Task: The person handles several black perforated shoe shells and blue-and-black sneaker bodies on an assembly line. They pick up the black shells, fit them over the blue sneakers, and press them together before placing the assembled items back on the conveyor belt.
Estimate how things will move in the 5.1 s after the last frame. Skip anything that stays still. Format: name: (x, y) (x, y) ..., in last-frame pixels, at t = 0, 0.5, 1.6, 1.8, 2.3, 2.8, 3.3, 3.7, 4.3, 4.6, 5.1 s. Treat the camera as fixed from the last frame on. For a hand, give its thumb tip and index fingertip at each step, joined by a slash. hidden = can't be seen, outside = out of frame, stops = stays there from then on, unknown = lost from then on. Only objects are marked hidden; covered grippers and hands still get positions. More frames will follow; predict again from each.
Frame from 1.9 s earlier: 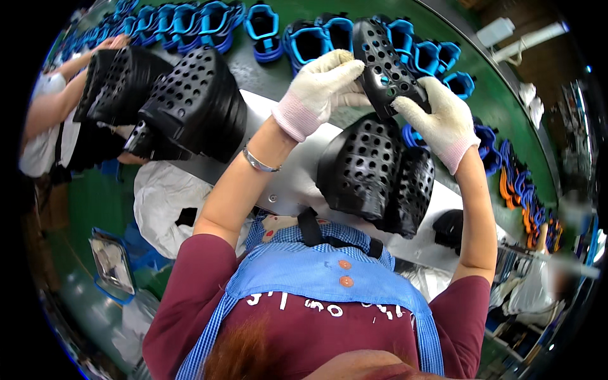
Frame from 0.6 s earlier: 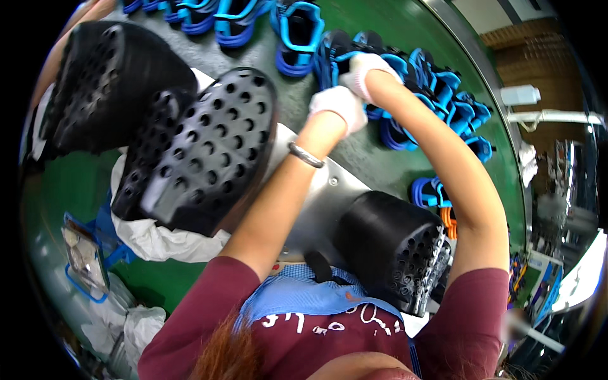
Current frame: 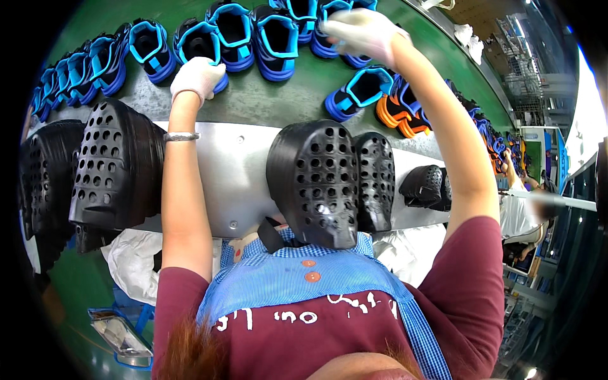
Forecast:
black perforated shoe shell: hidden hidden hidden hidden hidden hidden hidden hidden (454, 196) (453, 189) (456, 179)
blue-and-black sneaker: (199, 49) (179, 53) stops
blue-and-black sneaker: (233, 35) (225, 35) (228, 31) (252, 47) (264, 63) (274, 90) (263, 67) (260, 45) (248, 44) (239, 45) (247, 48)
blue-and-black sneaker: (275, 43) (275, 43) (275, 43) (287, 31) (303, 52) (290, 50) stops
blue-and-black sneaker: (330, 27) (330, 27) (327, 36) (350, 58) (362, 82) (362, 72) (357, 72) (366, 82) (356, 74) stops
blue-and-black sneaker: hidden (360, 13) (358, 15) (371, 39) (385, 60) (384, 56) (381, 54) (391, 65) (374, 58) stops
blue-and-black sneaker: (359, 93) (369, 91) (443, 122) stops
left hand: (224, 64)/(213, 70) (227, 62)/(215, 42) (276, 58)/(259, 52) (301, 76)/(286, 70) (308, 97)/(300, 82) (278, 72)/(262, 45) (276, 92)/(257, 73) (284, 76)/(269, 70) (263, 70)/(247, 50) (252, 75)/(235, 55) (266, 94)/(249, 76)
right hand: (320, 31)/(327, 38) (352, 111)/(363, 106) (338, 35)/(343, 37) (364, 62)/(369, 63) (374, 84)/(377, 82) (371, 77)/(374, 75) (370, 77)/(369, 74) (376, 84)/(375, 77) (461, 210)/(467, 204) (452, 205)/(462, 198) (450, 206)/(463, 195)

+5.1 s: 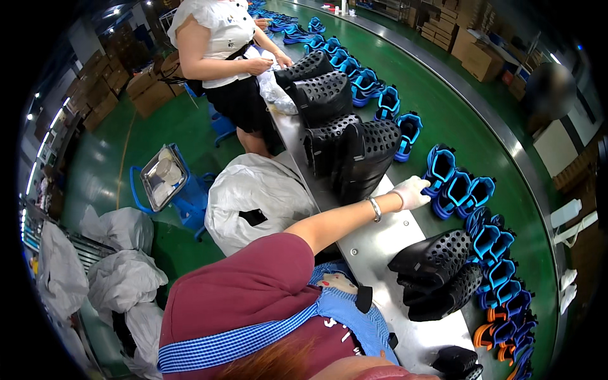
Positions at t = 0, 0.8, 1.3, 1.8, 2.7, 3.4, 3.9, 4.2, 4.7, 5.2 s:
black perforated shoe shell: (482, 358) (504, 324) (467, 194) (439, 173) hidden hidden hidden hidden hidden hidden
blue-and-black sneaker: (438, 169) (439, 168) (432, 156) (432, 156) (432, 150) (428, 152) (428, 133) stops
blue-and-black sneaker: (453, 193) (453, 193) (453, 193) (453, 193) (453, 193) (453, 193) (453, 193) (443, 163) (446, 193) (465, 218)
blue-and-black sneaker: (476, 197) (476, 197) (476, 197) (476, 197) (476, 197) (476, 197) (476, 197) (476, 197) (470, 192) (485, 238)
blue-and-black sneaker: (483, 237) (483, 237) (483, 237) (483, 237) (483, 237) (483, 237) (462, 225) (461, 218) (470, 241) (486, 279)
blue-and-black sneaker: (501, 239) (501, 239) (501, 239) (501, 239) (501, 239) (501, 239) (501, 239) (501, 239) (491, 243) (503, 280)
left hand: (428, 199)/(427, 184) (430, 193)/(427, 179) (467, 179)/(475, 185) (435, 167)/(440, 169) (430, 182)/(427, 165) (423, 176)/(421, 160) (425, 174)/(424, 155) (453, 191)/(460, 174) (460, 222)/(462, 211) (470, 252)/(466, 245)
right hand: outside (487, 353)/(505, 346) (481, 221)/(491, 205) (444, 189)/(457, 195) (435, 159)/(437, 163) (430, 155)/(430, 156) (471, 229)/(477, 227) (452, 233)/(460, 232) (463, 263)/(472, 259) (474, 304)/(484, 298)

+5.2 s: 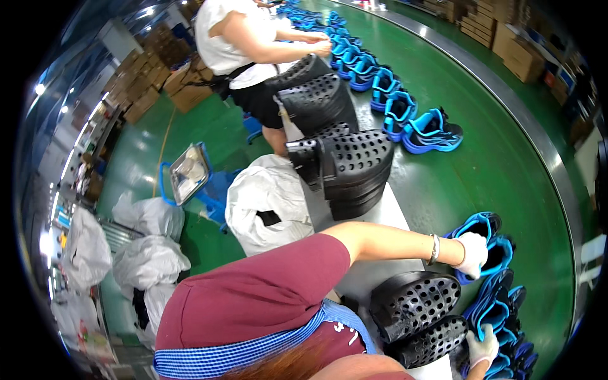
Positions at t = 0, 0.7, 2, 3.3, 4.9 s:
black perforated shoe shell: hidden hidden outside hidden (468, 237)
blue-and-black sneaker: (472, 233) (474, 230) (472, 211) (468, 224) (440, 205)
blue-and-black sneaker: (494, 258) (489, 258) (483, 244) (490, 251) hidden
blue-and-black sneaker: (489, 306) (490, 305) (486, 290) stops
blue-and-black sneaker: (511, 309) (511, 307) (500, 320) stops
left hand: (470, 275)/(468, 266) (460, 272)/(465, 261) (478, 223)/(474, 215) (466, 274)/(471, 263) (484, 209)/(480, 209)
right hand: (469, 334)/(483, 329) (470, 329)/(483, 322) outside outside (466, 267)/(477, 253)

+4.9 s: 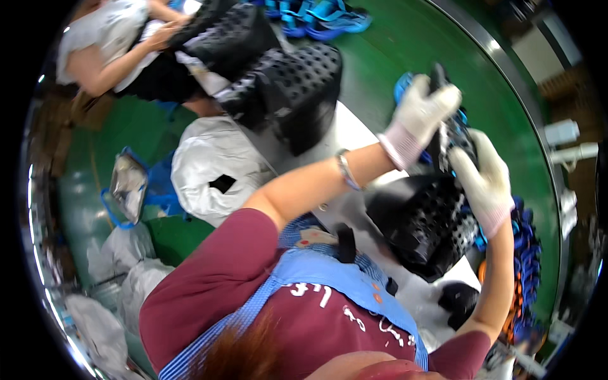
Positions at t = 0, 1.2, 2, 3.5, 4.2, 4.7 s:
black perforated shoe shell: hidden hidden hidden (469, 321) (477, 340) (496, 177)
blue-and-black sneaker: (409, 93) (413, 94) (406, 90) (384, 63) stops
blue-and-black sneaker: hidden (439, 112) (439, 112) (423, 105) (421, 96) (421, 96)
left hand: (460, 92)/(454, 93) (420, 136)/(420, 124) (414, 125)/(412, 113) (416, 119)/(415, 110) (404, 123)/(404, 115) (493, 167)/(499, 152)
right hand: (458, 155)/(462, 140) (417, 105)/(421, 110) (414, 95)/(414, 94) (458, 339)/(471, 337) (464, 351)/(473, 353) (492, 230)/(516, 210)

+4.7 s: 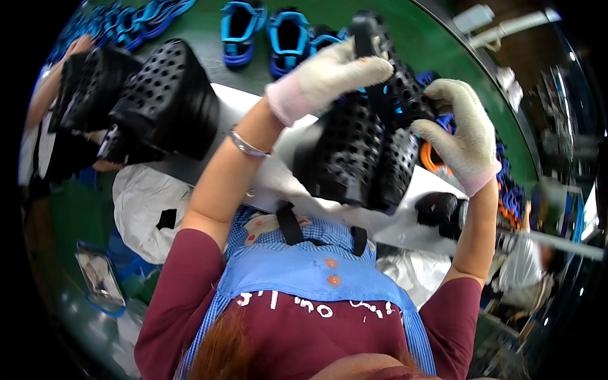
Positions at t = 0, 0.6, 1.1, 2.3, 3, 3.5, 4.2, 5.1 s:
black perforated shoe shell: (389, 71) (312, 44) (286, 33) hidden hidden hidden hidden hidden
black perforated shoe shell: hidden hidden hidden hidden (463, 214) (468, 215) (432, 151) (430, 110)
blue-and-black sneaker: (288, 40) (288, 40) (290, 39) (262, 37) (235, 28) stops
blue-and-black sneaker: (325, 43) (325, 43) (325, 43) (325, 43) (312, 52) (294, 47) (279, 37) (279, 37)
left hand: (377, 63)/(382, 46) (299, 50)/(296, 53) (292, 63)/(286, 51) (256, 54)/(240, 41) (311, 78)/(303, 67) (291, 78)/(282, 55) (384, 74)/(383, 56) (435, 157)/(481, 80)
right hand: (417, 126)/(433, 93) (326, 52)/(345, 61) (285, 31)/(304, 42) (321, 19)/(326, 17) (463, 222)/(470, 218) (444, 222)/(456, 218) (448, 159)/(455, 147) (459, 132)/(432, 135)

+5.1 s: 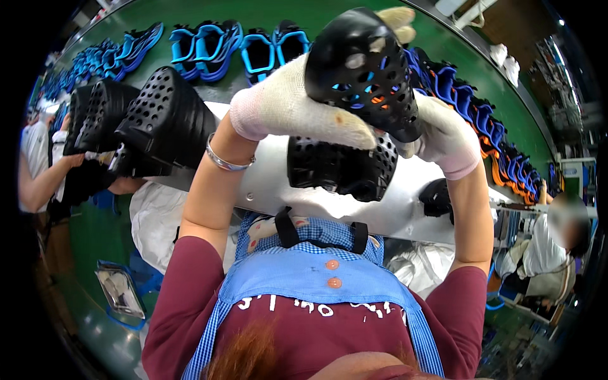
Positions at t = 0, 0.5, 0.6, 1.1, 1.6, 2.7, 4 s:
black perforated shoe shell: (366, 76) (269, 81) (258, 75) (262, 57) hidden hidden hidden
black perforated shoe shell: hidden hidden hidden hidden hidden (471, 193) (493, 161)
blue-and-black sneaker: (257, 54) (257, 54) (257, 54) (260, 55) (256, 56) (234, 50) (216, 49)
blue-and-black sneaker: (292, 43) (292, 43) (292, 43) (292, 43) (292, 43) (292, 43) (257, 51)
left hand: (370, 117)/(400, 27) (233, 49)/(253, 42) (226, 47)/(246, 46) (268, 81)/(253, 68) (264, 80)/(253, 68) (242, 71)/(227, 60) (256, 49)/(246, 38)
right hand: (414, 94)/(387, 105) (280, 100)/(306, 79) (272, 96)/(296, 80) (268, 50)/(292, 47) (260, 59)/(268, 59) (492, 151)/(494, 150) (488, 186)/(505, 176)

